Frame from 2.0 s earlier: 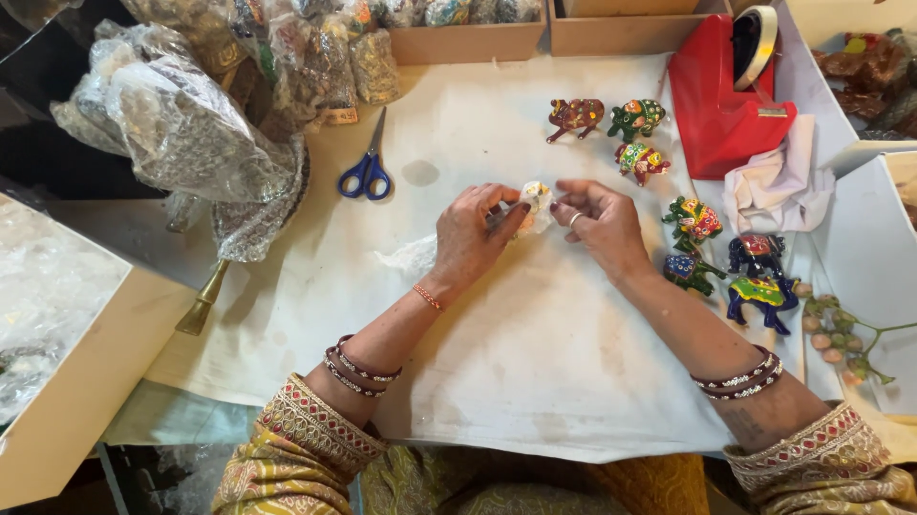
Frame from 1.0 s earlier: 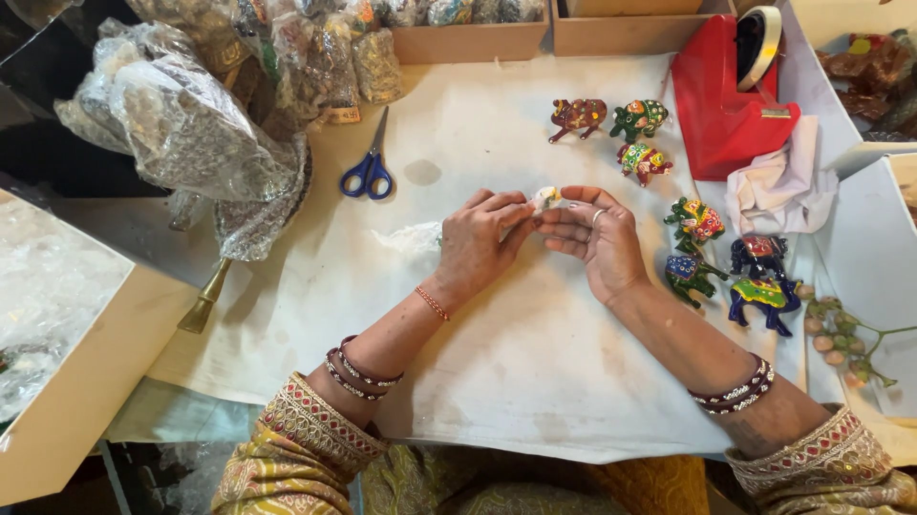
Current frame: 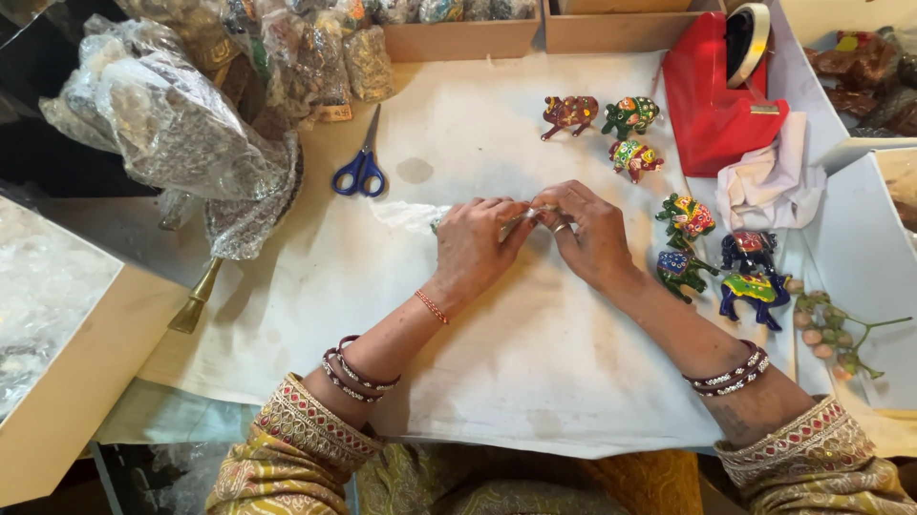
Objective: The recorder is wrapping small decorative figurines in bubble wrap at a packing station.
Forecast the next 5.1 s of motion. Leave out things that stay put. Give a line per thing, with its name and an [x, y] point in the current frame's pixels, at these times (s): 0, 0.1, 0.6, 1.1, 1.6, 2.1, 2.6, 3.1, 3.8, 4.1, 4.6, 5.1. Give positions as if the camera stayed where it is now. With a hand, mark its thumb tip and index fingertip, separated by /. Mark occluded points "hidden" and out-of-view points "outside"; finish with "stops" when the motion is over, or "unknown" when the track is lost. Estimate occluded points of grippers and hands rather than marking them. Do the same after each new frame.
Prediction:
left hand: [531, 222]/[524, 206] [527, 220]/[520, 210] [515, 212]/[511, 208] [519, 220]/[513, 215] [520, 220]/[515, 218] [519, 221]/[514, 216] [518, 220]/[511, 215] [518, 215]/[508, 212] [525, 215]/[514, 218] [524, 220]/[510, 194] [525, 225]/[518, 208] [526, 222]/[519, 196]
right hand: [542, 212]/[537, 201] [543, 209]/[541, 192] [560, 205]/[555, 202] [625, 154]/[632, 148] [751, 105]/[760, 109] [762, 104]/[759, 105] [766, 132]/[768, 135] [763, 152]/[763, 156] [577, 233]/[566, 222] [527, 204]/[527, 215] [530, 208]/[534, 221] [530, 207]/[535, 225]

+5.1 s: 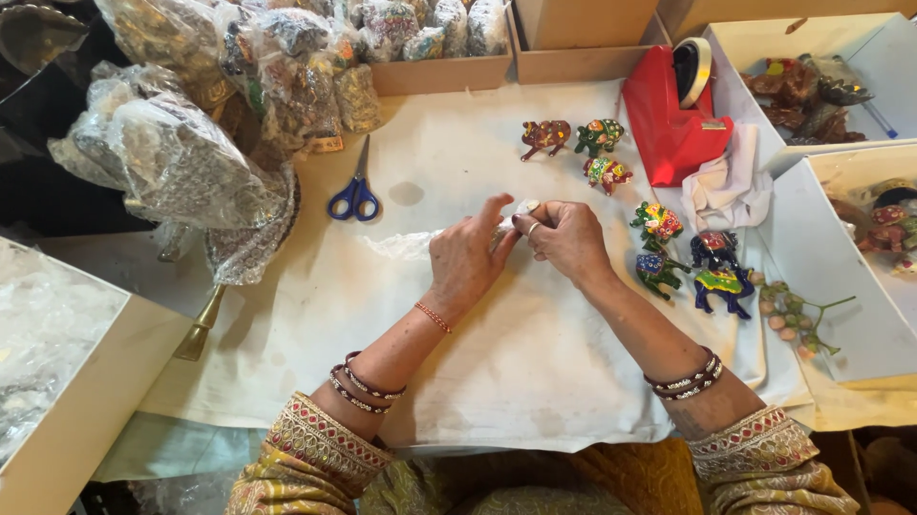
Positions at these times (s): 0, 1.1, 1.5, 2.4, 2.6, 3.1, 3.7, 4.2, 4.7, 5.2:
small figurine in white bubble wrap: [500, 226] [494, 225] [491, 226] [489, 224] [492, 227] [506, 199] [510, 191] [522, 198] [526, 221] [513, 223]
left hand: [516, 232]/[507, 208] [510, 225]/[508, 215] [509, 225]/[506, 214] [509, 223]/[502, 213] [510, 228]/[507, 215] [505, 224]/[491, 181] [481, 207]/[464, 181] [476, 202]/[471, 190] [509, 243]/[524, 206] [490, 241]/[508, 179]
right hand: [517, 218]/[523, 234] [519, 218]/[532, 225] [524, 220]/[531, 213] [525, 216]/[527, 200] [521, 224]/[517, 196] [549, 195]/[548, 177] [570, 184]/[570, 167] [571, 191]/[570, 173] [559, 197]/[557, 182] [528, 221]/[540, 184]

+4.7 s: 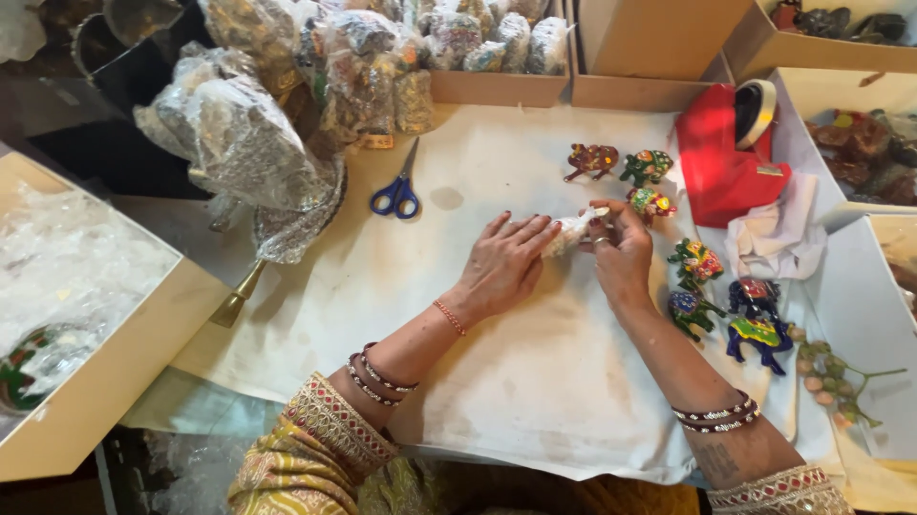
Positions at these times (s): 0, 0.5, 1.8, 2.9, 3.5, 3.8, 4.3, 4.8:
small figurine in white bubble wrap: [556, 236] [543, 236] [556, 227] [555, 231] [562, 228] [561, 229] [536, 206] [554, 218]
left hand: [535, 256]/[556, 221] [517, 251]/[544, 193] [527, 227]/[526, 211] [520, 217]/[508, 213] [545, 245]/[543, 219] [548, 244]/[552, 222] [528, 219]/[531, 196] [542, 236]/[549, 222]
right hand: [593, 218]/[593, 203] [558, 236]/[575, 202] [577, 217]/[606, 195] [569, 223]/[603, 191] [568, 228]/[599, 189] [564, 234]/[592, 189] [572, 220]/[589, 192] [555, 230]/[564, 208]

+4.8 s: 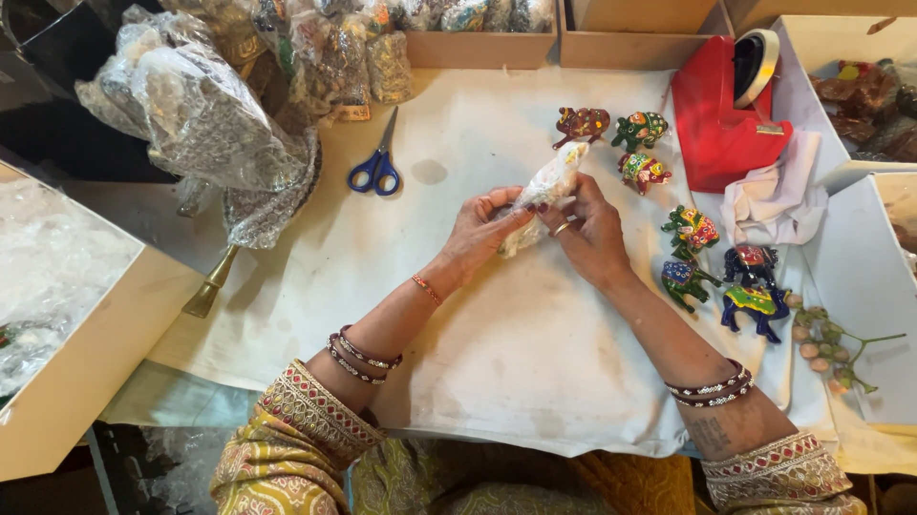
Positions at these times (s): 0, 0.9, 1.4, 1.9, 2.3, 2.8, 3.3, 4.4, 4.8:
small figurine in white bubble wrap: [542, 193] [526, 183] [524, 187] [524, 192] [536, 192] [540, 211] [544, 216] stops
left hand: [530, 212]/[537, 197] [516, 195]/[515, 181] [518, 203]/[509, 166] [526, 213]/[511, 178] [514, 190]/[516, 172] [522, 219]/[527, 193] [533, 230]/[533, 219] stops
right hand: [542, 206]/[552, 182] [526, 223]/[538, 201] [537, 214]/[538, 199] [535, 211]/[540, 205] [554, 196]/[565, 174] [550, 206]/[559, 186] [549, 208]/[554, 200] [581, 189]/[580, 181] [681, 144]/[682, 141]

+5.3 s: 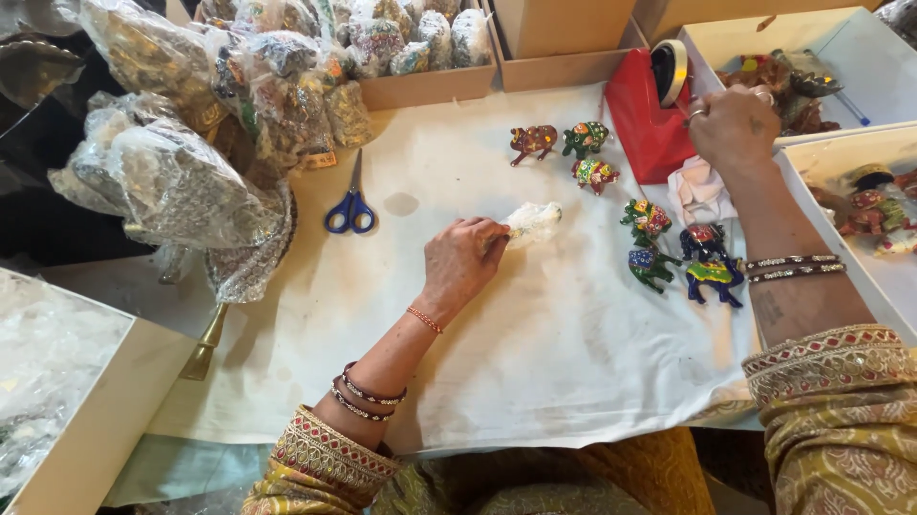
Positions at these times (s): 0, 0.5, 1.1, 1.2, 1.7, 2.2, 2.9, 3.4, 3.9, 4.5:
right hand: [705, 104]/[706, 105] [693, 102]/[694, 104] [703, 140]/[706, 149] [700, 146]/[701, 154] [701, 146]/[706, 154] [701, 144]/[704, 154] [703, 148]/[709, 158] [641, 183]/[636, 183] [513, 222]/[518, 235] [516, 231]/[523, 245]

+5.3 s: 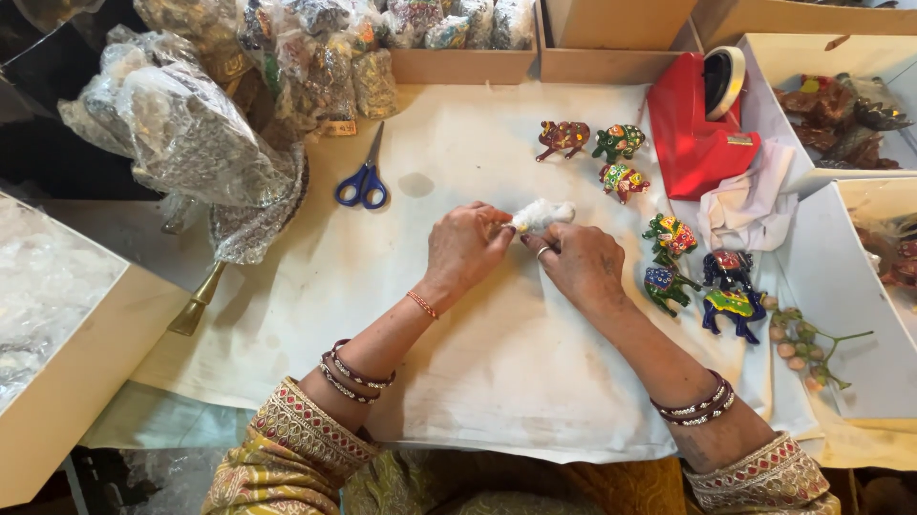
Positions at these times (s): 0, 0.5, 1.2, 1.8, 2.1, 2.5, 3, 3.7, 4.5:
small figurine in white bubble wrap: [526, 220] [518, 208] [527, 204] [463, 148] [355, 108] [306, 113] [296, 108] [293, 114] [294, 98]
left hand: [509, 230]/[508, 221] [499, 222]/[498, 213] [508, 218]/[488, 173] [456, 169]/[450, 164] [360, 124]/[354, 137] [318, 123]/[299, 133] [314, 112]/[293, 128] [318, 112]/[281, 119] [358, 124]/[271, 100]
right hand: [527, 242]/[546, 252] [555, 209]/[572, 197] [577, 198]/[573, 192] [565, 196]/[555, 193] [558, 199]/[550, 195] [548, 206]/[542, 198] [537, 206]/[535, 197] [535, 214]/[534, 205] [528, 223]/[530, 211]

